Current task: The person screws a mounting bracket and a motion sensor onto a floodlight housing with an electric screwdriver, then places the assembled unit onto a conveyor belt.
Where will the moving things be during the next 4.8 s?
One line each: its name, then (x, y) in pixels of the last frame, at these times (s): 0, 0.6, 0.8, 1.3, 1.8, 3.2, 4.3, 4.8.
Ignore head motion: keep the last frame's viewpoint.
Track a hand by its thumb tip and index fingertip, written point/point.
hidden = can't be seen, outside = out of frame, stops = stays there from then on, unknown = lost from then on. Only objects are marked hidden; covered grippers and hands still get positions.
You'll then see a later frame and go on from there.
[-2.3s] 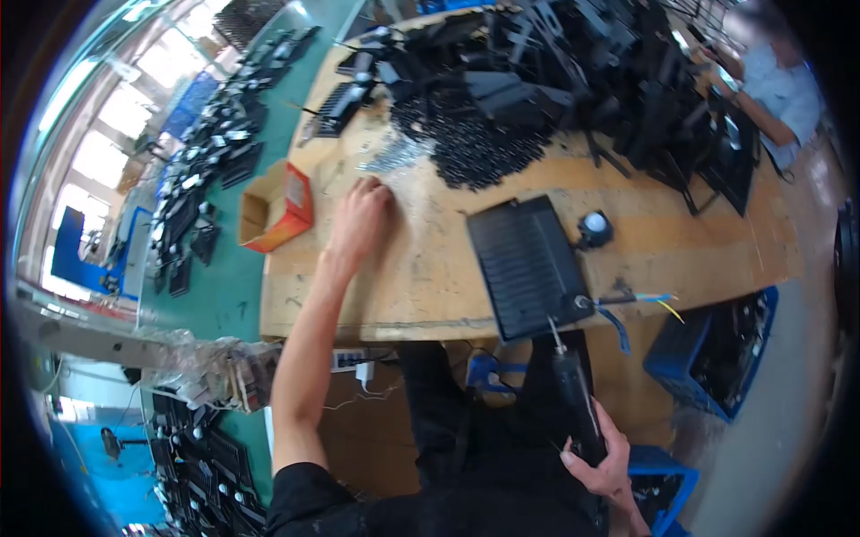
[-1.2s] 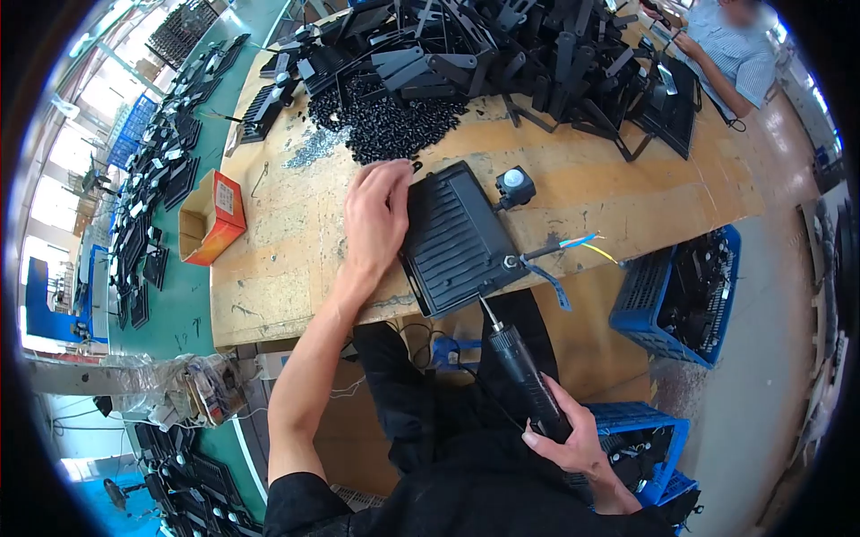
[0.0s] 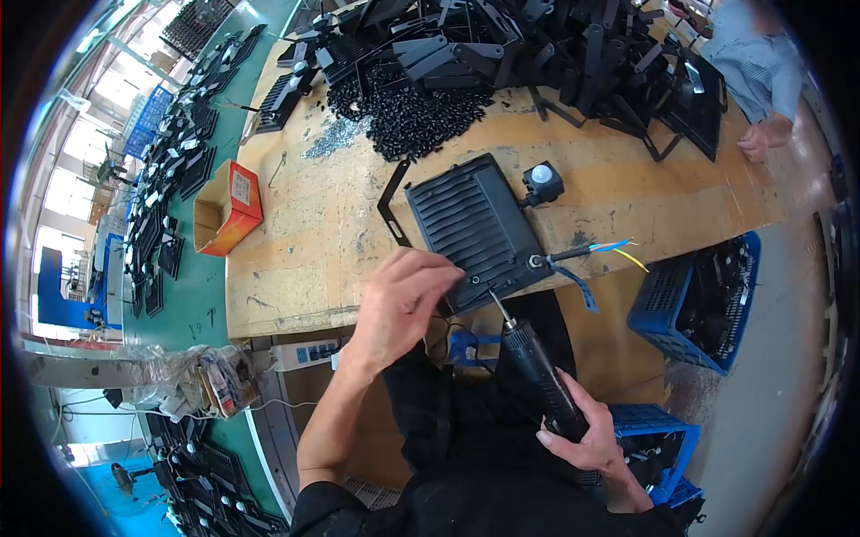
black electric screwdriver: (543, 379) (541, 380) (540, 378) (540, 381) hidden (554, 384) (559, 379) (600, 383)
black floodlight with motion sensor: (476, 228) (476, 228) (476, 228) (476, 228) (476, 228) (480, 237) (478, 241) (483, 263)
black U-shaped mounting bracket: (387, 215) (387, 215) (387, 215) (387, 215) (387, 215) (441, 153) (408, 187) hidden
left hand: (438, 280)/(451, 265) (442, 293)/(468, 279) (450, 292)/(468, 280) (448, 295)/(471, 279) (465, 275)/(470, 268) (428, 167)/(436, 152) (498, 200)/(504, 175) (487, 233)/(492, 199)

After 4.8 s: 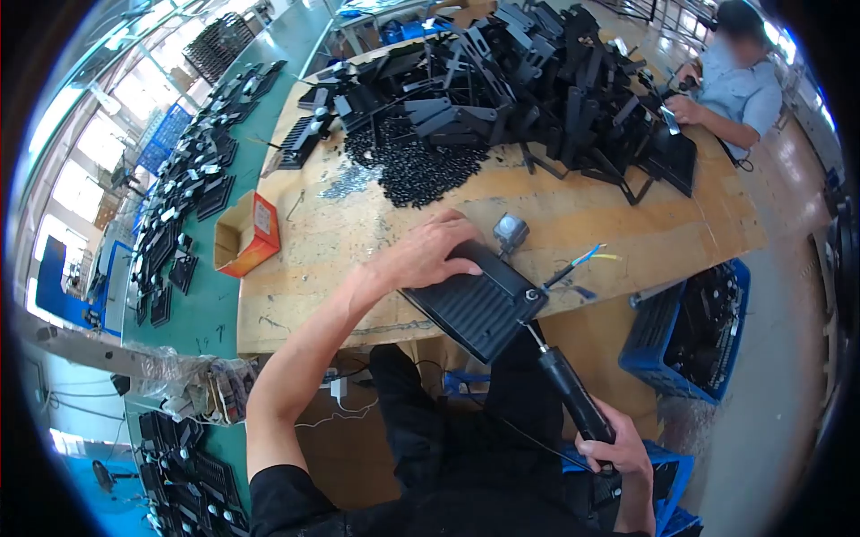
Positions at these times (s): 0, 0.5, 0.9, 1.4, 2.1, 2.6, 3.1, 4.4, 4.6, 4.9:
black electric screwdriver: (576, 400) (573, 373) (566, 341) (558, 336) (462, 398) (466, 401) (490, 360) (505, 354) (524, 375) (555, 411)
black floodlight with motion sensor: (474, 298) (479, 310) (482, 259) stops
left hand: (477, 270)/(482, 241) (448, 301)/(435, 282) (410, 269)/(410, 263) (393, 246)/(406, 229) (354, 306)/(369, 315) (371, 328)/(382, 334) (303, 198)/(306, 193) (316, 184)/(315, 184) (294, 182)/(298, 179) (410, 290)/(415, 281)
right hand: (582, 449)/(577, 400) (571, 418)/(570, 378) (545, 389)/(565, 343) (541, 389)/(562, 337) (473, 459)/(475, 389) (479, 467)/(472, 411) (489, 414)/(500, 352) (501, 409)/(514, 349) (517, 433)/(532, 372) (547, 461)/(561, 410)

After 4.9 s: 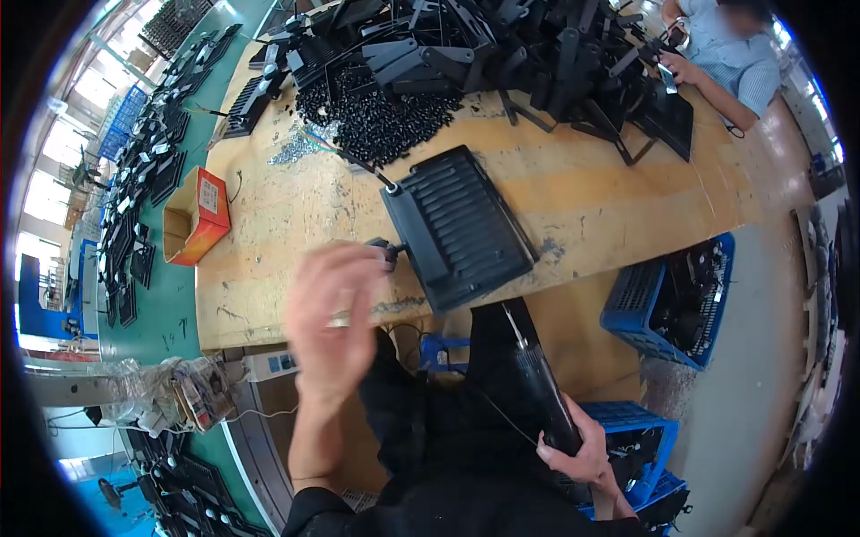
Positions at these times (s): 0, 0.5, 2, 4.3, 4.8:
black electric screwdriver: (547, 397) (529, 378) (519, 385) hidden hidden
black floodlight with motion sensor: (460, 228) (460, 228) (465, 238) (170, 524) (170, 524)
left hand: (371, 279)/(376, 269) (469, 286)/(473, 277) (501, 189)/(479, 173) unknown
right hand: (540, 453)/(553, 395) (535, 436)/(538, 374) (517, 440)/(527, 384) unknown

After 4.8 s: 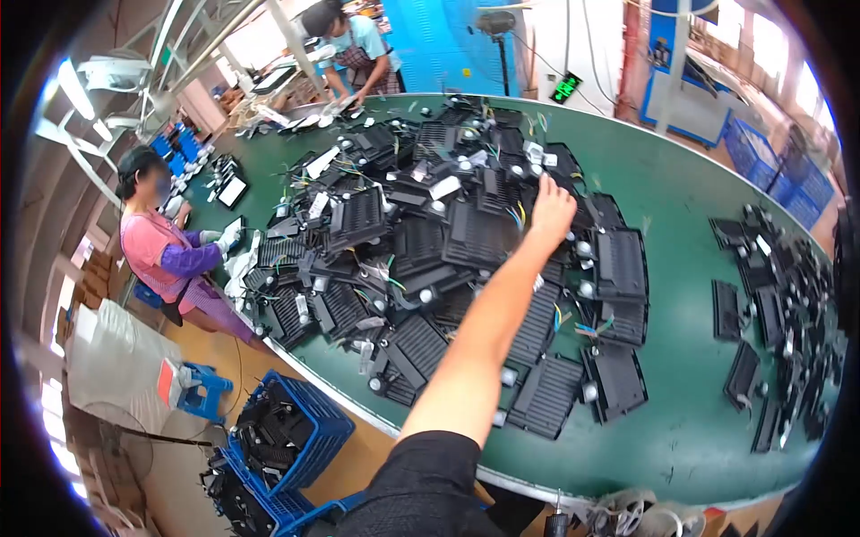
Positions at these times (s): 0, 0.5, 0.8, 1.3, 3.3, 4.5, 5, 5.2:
black electric screwdriver: hidden (572, 493) outside hidden hidden hidden hidden hidden

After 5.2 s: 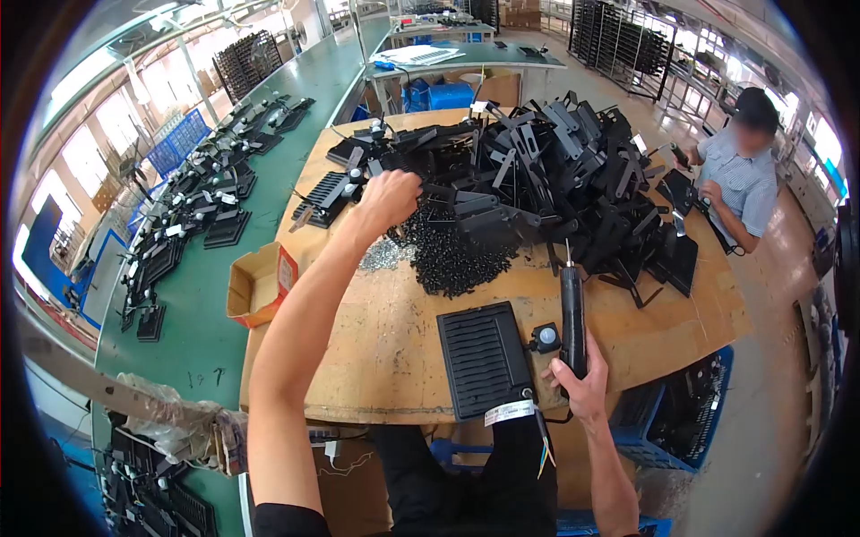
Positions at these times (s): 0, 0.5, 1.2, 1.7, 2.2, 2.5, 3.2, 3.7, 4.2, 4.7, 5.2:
black electric screwdriver: (572, 322) (573, 325) (575, 398) (580, 402) (571, 441) (555, 491) (484, 501) (477, 482) (507, 445) (504, 441) (525, 462)
black sensor floodlight with white label: (485, 360) (485, 360) (494, 357) (508, 357) stops
left hand: (415, 191)/(405, 193) (447, 382)/(437, 367) (476, 377)/(449, 363) (447, 301)/(447, 290) (422, 290)/(427, 279) (405, 382)/(409, 376) (415, 447)/(427, 450) (411, 425)/(434, 416) (355, 283)/(362, 269) (366, 279)/(372, 269) (348, 281)/(352, 274)
right hand: (556, 360)/(571, 322) (561, 368)/(569, 327) (556, 440)/(572, 398) (561, 439)/(585, 399) (550, 474)/(576, 443) (545, 527)/(569, 482) outside/(494, 500) (486, 530)/(487, 477) (503, 488)/(512, 438) (504, 484)/(511, 434) (520, 504)/(531, 454)

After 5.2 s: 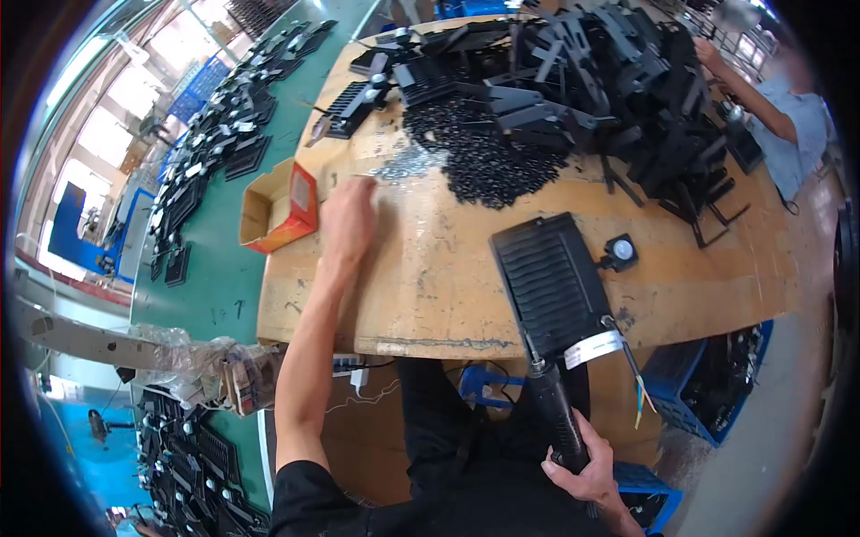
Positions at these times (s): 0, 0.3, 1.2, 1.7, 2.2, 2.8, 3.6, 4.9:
black electric screwdriver: (558, 416) (584, 449) (573, 439) (566, 442) (570, 433) (588, 433) (595, 421) (600, 425)
black U-shaped mounting bracket: hidden (502, 265) (492, 267) (489, 279) (494, 295) (513, 311) hidden (513, 238)
left hand: (366, 191)/(371, 184) (490, 227)/(490, 219) (540, 332)/(542, 327) (528, 358)/(534, 354) (487, 221)/(489, 209) (531, 227)/(536, 209) (542, 213)/(543, 200) (585, 273)/(590, 244)
right hand: (544, 468)/(566, 407) (565, 493)/(587, 443) (562, 492)/(584, 432) (554, 495)/(578, 434) (556, 483)/(578, 427) (576, 480)/(597, 431) (581, 471)/(604, 418) (606, 468)/(592, 437)

